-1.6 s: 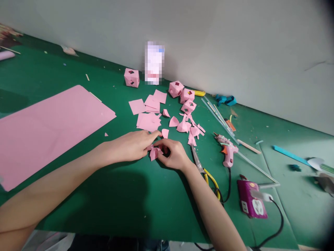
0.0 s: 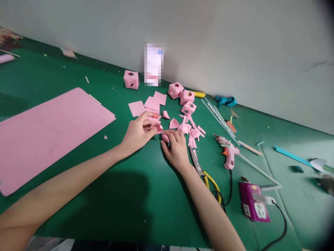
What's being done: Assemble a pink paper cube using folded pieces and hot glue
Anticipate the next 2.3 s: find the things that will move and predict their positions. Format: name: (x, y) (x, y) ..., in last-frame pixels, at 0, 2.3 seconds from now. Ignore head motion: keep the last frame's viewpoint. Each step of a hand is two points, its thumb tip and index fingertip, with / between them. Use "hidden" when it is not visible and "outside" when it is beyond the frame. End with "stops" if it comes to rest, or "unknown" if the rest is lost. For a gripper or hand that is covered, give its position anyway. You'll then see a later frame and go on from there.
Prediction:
folded pink paper piece: (152, 123) (157, 129)
folded pink paper piece: (165, 138) (174, 132)
left hand: (156, 128)/(156, 119) (163, 132)/(163, 122)

